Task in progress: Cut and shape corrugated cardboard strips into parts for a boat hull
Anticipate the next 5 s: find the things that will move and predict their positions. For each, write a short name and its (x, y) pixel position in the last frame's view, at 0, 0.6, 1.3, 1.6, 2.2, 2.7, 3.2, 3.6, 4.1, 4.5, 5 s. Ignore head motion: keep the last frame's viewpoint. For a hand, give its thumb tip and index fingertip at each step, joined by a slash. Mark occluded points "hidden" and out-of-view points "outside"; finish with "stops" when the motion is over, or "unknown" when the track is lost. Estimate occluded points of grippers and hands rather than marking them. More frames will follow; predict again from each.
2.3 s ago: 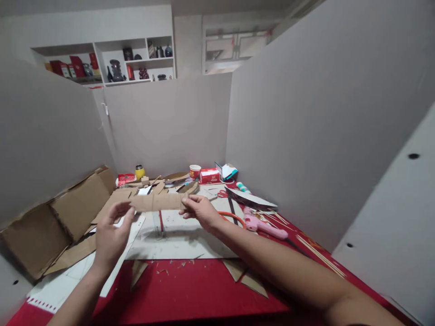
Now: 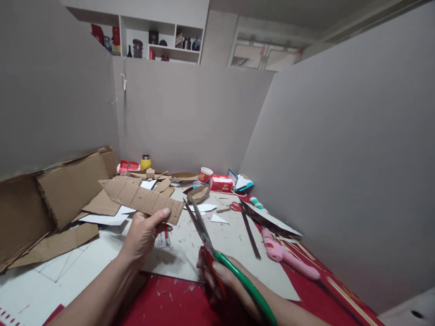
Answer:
corrugated cardboard strip: (143, 199) (143, 200) (155, 192) (150, 193) (148, 193) (148, 195) (147, 195) (147, 195) (146, 196) (152, 198) (153, 200)
large green and red scissors: (212, 254) (206, 257) (207, 244) (207, 249) (209, 249) (209, 249) (210, 251) (209, 251) (208, 251) stops
left hand: (172, 210)/(166, 216) (174, 211)/(176, 210) (186, 205)/(185, 207) (182, 207)/(182, 210) (182, 207)/(182, 208) (182, 208)/(182, 211) (179, 206)/(180, 208) (176, 203)/(177, 201) (175, 204)/(177, 204) (181, 207)/(181, 206) (177, 205)/(179, 205)
right hand: (212, 263)/(207, 278) (200, 268)/(201, 279) (203, 253)/(204, 265) (198, 256)/(197, 260) (197, 252)/(196, 260) (198, 250)/(200, 264) (195, 251)/(204, 268) stops

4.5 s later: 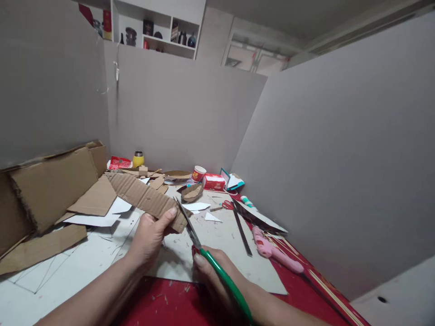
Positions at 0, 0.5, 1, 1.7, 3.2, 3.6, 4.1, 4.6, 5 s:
corrugated cardboard strip: (148, 198) (148, 200) (162, 212) (191, 289) (174, 276) (174, 279) (174, 281) (175, 282) (174, 286)
large green and red scissors: (202, 250) (200, 250) (226, 225) (234, 234) (200, 261) (200, 263) stops
left hand: (178, 207)/(178, 206) (174, 206)/(175, 205) (190, 221)/(203, 226) (203, 238)/(202, 239) (172, 208)/(168, 218) stops
right hand: (196, 255)/(202, 274) (193, 255)/(203, 273) (203, 238)/(208, 233) (211, 246)/(215, 239) (193, 284)/(187, 280) (196, 282)/(189, 285) (195, 280)/(187, 285) (194, 277)/(191, 292) (194, 276)/(191, 291)

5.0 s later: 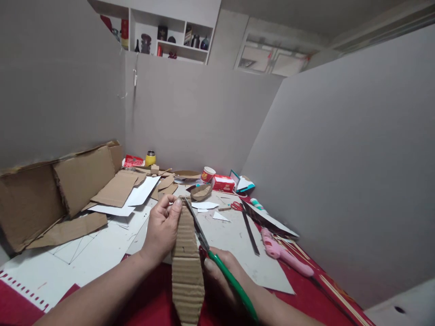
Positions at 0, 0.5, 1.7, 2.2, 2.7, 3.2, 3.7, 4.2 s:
corrugated cardboard strip: (187, 263) (191, 267) (195, 271) (204, 233) (207, 216) (178, 208) (150, 186) (144, 183)
large green and red scissors: (209, 252) (211, 251) (228, 227) (258, 210) (276, 207) (244, 227) (221, 242) (212, 253)
left hand: (185, 200)/(182, 211) (190, 205)/(186, 216) (215, 225)/(209, 229) (211, 235)/(210, 238) (183, 194)/(187, 194) (211, 222)/(207, 223) (188, 203)/(185, 206) (183, 205)/(183, 213)
right hand: (204, 258)/(201, 273) (204, 255)/(198, 272) (209, 239)/(212, 236) (235, 213)/(236, 214) (250, 206)/(254, 207) (221, 228)/(225, 229) (219, 252)/(208, 258) (210, 269)/(202, 271)

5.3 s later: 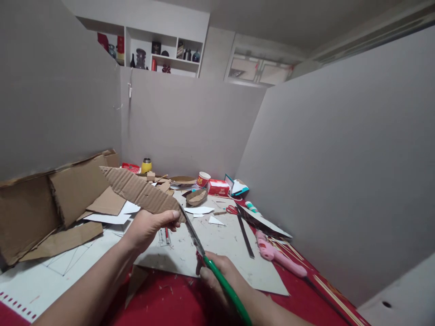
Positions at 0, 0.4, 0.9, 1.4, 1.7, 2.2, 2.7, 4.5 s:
corrugated cardboard strip: (141, 192) (146, 194) (144, 192) (145, 195) (146, 195) (151, 200) (154, 205) (206, 260)
large green and red scissors: (205, 259) (205, 257) (206, 259) (207, 260) (206, 259) (207, 257) (208, 244) (249, 220)
left hand: (179, 213)/(177, 218) (181, 215)/(179, 220) (181, 216)/(179, 218) (183, 216)/(179, 218) (178, 207)/(177, 210) (182, 211)/(182, 214) (182, 212)/(183, 215) (158, 239)/(162, 229)
right hand: (200, 268)/(200, 279) (197, 271)/(196, 274) (197, 275)/(198, 276) (199, 267)/(203, 279) (197, 267)/(204, 277) (199, 263)/(203, 275) (199, 249)/(208, 260) (231, 229)/(231, 223)

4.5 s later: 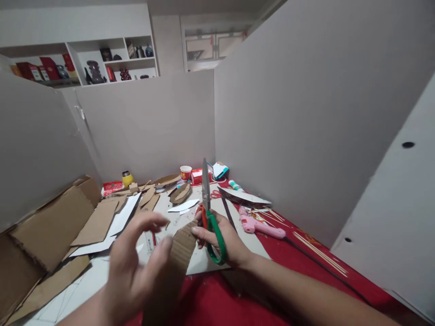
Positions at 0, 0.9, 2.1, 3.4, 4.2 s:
corrugated cardboard strip: (173, 267) (162, 257) (170, 260) (170, 264) (183, 252)
large green and red scissors: (208, 214) (193, 231) (191, 244) (190, 245) (202, 219)
left hand: (133, 261)/(137, 248) (150, 209)/(150, 213) (161, 210)/(162, 221) (161, 211)/(161, 218) (179, 221)/(184, 222)
right hand: (190, 230)/(196, 221) (192, 241)/(190, 247) (185, 256)/(189, 266) (181, 258)/(191, 265) (185, 236)/(193, 230)

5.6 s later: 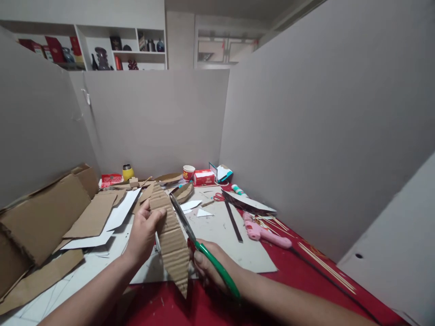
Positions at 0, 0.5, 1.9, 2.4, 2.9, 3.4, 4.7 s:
corrugated cardboard strip: (170, 238) (173, 242) (178, 231) (173, 221) (171, 219) (179, 235) (170, 228)
large green and red scissors: (196, 243) (196, 244) (207, 227) (215, 218) (202, 235) hidden hidden
left hand: (168, 208)/(167, 199) (169, 206)/(165, 198) (173, 208)/(171, 203) (175, 212)/(173, 209) (174, 211)/(173, 209) (179, 225)/(182, 224) (175, 232)/(179, 233)
right hand: (196, 256)/(191, 264) (194, 254)/(191, 266) (191, 247)/(196, 243) (198, 225)/(202, 230) (204, 238)/(206, 236) (188, 249)/(177, 246) (181, 229)/(187, 240)

